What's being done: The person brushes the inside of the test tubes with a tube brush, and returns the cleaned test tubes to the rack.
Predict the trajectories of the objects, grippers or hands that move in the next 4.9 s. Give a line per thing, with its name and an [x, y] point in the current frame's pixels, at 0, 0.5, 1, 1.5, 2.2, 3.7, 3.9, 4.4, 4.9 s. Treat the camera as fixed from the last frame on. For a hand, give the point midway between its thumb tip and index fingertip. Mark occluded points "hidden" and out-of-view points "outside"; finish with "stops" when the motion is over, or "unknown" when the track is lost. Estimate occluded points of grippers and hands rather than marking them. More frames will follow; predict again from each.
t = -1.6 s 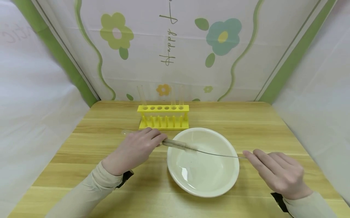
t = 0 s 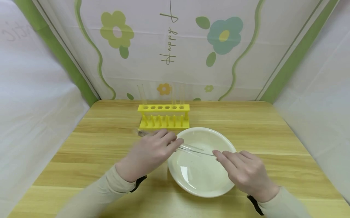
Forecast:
wire test tube brush: [183, 148] [183, 145] [183, 144] [188, 143] [199, 146] [201, 148] [201, 148] [196, 148] [184, 145]
clear glass test tube: [170, 142] [173, 139] [171, 139] [163, 135] [158, 131] [159, 137] [159, 137] [162, 137] [168, 139]
left hand: [175, 140] [179, 137] [176, 138] [171, 133] [167, 132] [166, 138] [166, 138] [170, 137] [176, 138]
right hand: [219, 154] [215, 157] [219, 162] [229, 165] [242, 169] [247, 164] [245, 163] [238, 163] [222, 160]

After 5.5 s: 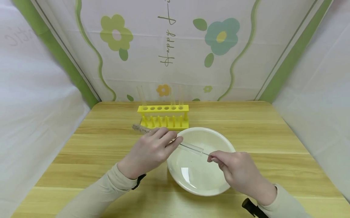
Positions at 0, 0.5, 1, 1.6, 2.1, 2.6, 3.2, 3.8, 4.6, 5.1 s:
wire test tube brush: [182, 144] [181, 145] [186, 145] [193, 147] [199, 148] [205, 151] [208, 153] [204, 156] [187, 152] [182, 149]
clear glass test tube: [168, 139] [170, 139] [165, 136] [162, 133] [159, 130] [160, 130] [160, 131] [158, 139] [171, 144] [173, 142]
left hand: [176, 138] [176, 138] [172, 135] [171, 133] [169, 131] [167, 131] [167, 131] [165, 138] [180, 142] [181, 141]
right hand: [212, 160] [217, 167] [225, 168] [234, 169] [242, 171] [246, 174] [248, 176] [250, 168] [227, 166] [215, 166]

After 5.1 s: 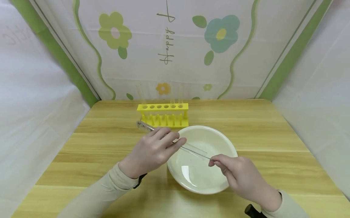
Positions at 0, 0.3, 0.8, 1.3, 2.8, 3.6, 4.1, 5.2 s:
wire test tube brush: [182, 147] [183, 143] [188, 140] [192, 142] [227, 153] [225, 152] [226, 150] [219, 155]
clear glass test tube: [172, 140] [172, 137] [165, 130] [163, 128] [151, 124] [157, 88] [157, 93] [158, 100]
left hand: [180, 139] [177, 135] [172, 130] [171, 129] [154, 126] [160, 87] [160, 91] [168, 97]
right hand: [215, 164] [219, 167] [229, 167] [234, 167] [269, 170] [266, 169] [263, 167] [250, 163]

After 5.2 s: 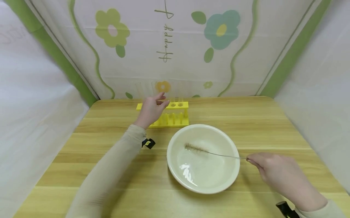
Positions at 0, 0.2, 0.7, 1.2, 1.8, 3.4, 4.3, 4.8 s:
wire test tube brush: [219, 155] [221, 157] [224, 149] [229, 140] [228, 139] [209, 153] [192, 148] [188, 145]
clear glass test tube: [173, 99] [173, 99] [173, 97] [167, 92] [154, 127] [157, 138] [166, 137] [173, 140]
left hand: [167, 96] [172, 93] [174, 90] [173, 87] [161, 130] [165, 137] [175, 137] [181, 139]
right hand: [250, 163] [254, 166] [259, 161] [270, 157] [273, 155] [256, 154] [242, 152] [229, 150]

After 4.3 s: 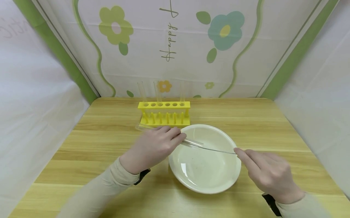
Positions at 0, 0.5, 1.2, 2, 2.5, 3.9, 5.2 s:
wire test tube brush: [197, 147] [193, 144] [188, 141] [186, 140] [191, 139] [212, 146] [202, 143]
clear glass test tube: [170, 136] [177, 139] [176, 136] [173, 135] [170, 131] [163, 125] [161, 131]
left hand: [179, 136] [185, 137] [185, 135] [181, 134] [179, 133] [168, 128] [171, 131]
right hand: [248, 152] [234, 150] [220, 152] [222, 160] [230, 161] [250, 167] [248, 160]

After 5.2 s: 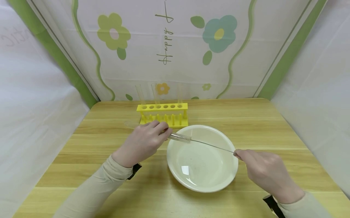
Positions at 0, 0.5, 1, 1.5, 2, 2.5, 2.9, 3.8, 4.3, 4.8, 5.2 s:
wire test tube brush: [198, 142] [190, 141] [183, 142] [182, 143] [183, 145] [190, 143] [194, 144] [200, 146] [202, 148] stops
clear glass test tube: [158, 132] [161, 132] [166, 135] [170, 137] [172, 141] [164, 136] [161, 134] [159, 133] [159, 134] [157, 134] [157, 137]
left hand: [168, 132] [170, 133] [176, 134] [179, 136] [181, 143] [175, 137] [170, 135] [170, 136] [169, 135] stops
right hand: [241, 156] [229, 158] [218, 160] [211, 159] [223, 149] [233, 151] [239, 154] [247, 158] [249, 160] [246, 158] [250, 157]

